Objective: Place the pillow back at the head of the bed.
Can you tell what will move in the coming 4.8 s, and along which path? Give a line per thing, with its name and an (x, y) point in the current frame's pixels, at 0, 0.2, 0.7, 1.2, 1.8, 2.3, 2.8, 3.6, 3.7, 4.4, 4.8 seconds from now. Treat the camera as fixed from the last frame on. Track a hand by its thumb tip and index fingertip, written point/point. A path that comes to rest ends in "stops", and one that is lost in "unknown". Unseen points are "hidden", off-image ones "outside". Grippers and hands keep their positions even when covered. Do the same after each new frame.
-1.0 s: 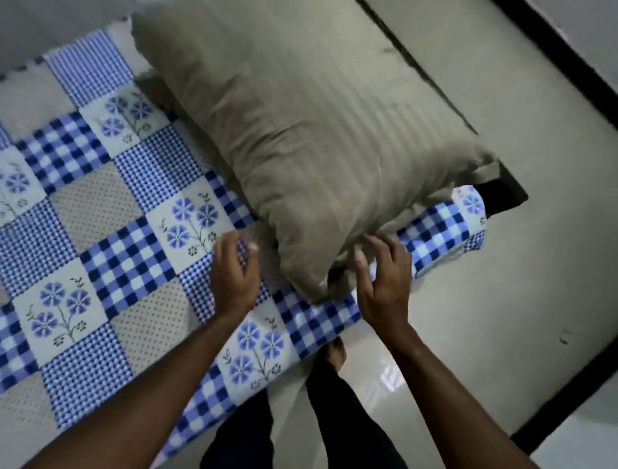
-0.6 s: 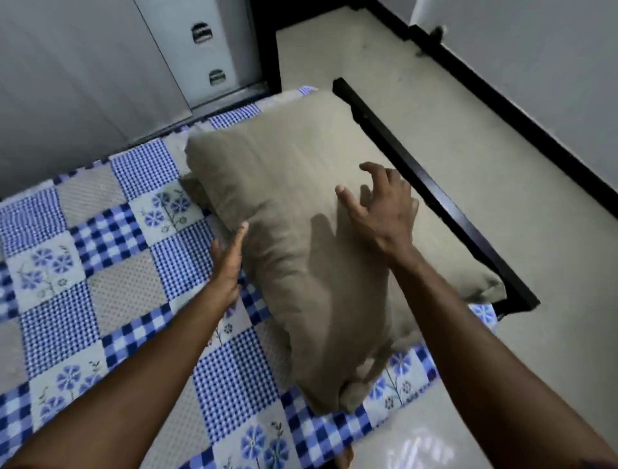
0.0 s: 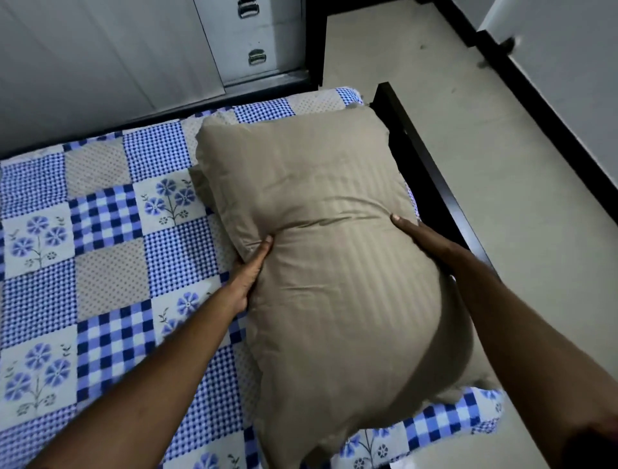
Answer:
beige striped pillow: (338, 266) (341, 266) (345, 265) outside outside outside outside outside outside outside outside
flat olive pillow: (201, 184) (202, 189) hidden hidden hidden hidden hidden outside outside outside outside
left hand: (273, 235)/(257, 248) (275, 236)/(283, 254) (260, 233)/(270, 234) outside unknown
right hand: (392, 222)/(392, 221) (401, 224)/(391, 223) (425, 206)/(409, 198) (69, 373)/(92, 346) outside outside outside outside outside outside outside

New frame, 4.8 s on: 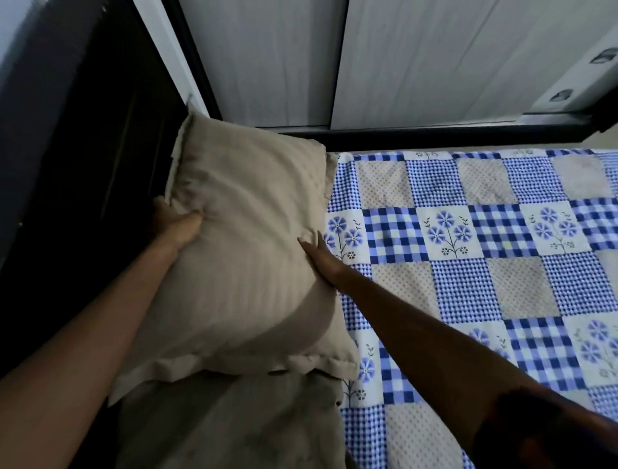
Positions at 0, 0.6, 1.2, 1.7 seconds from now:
beige striped pillow: (246, 251) (217, 243) stops
flat olive pillow: (232, 421) (232, 421) outside outside
left hand: (199, 211)/(164, 203) (371, 324)/(362, 300) outside outside
right hand: (295, 236)/(316, 232) (374, 303)/(378, 293) outside/(381, 461) outside

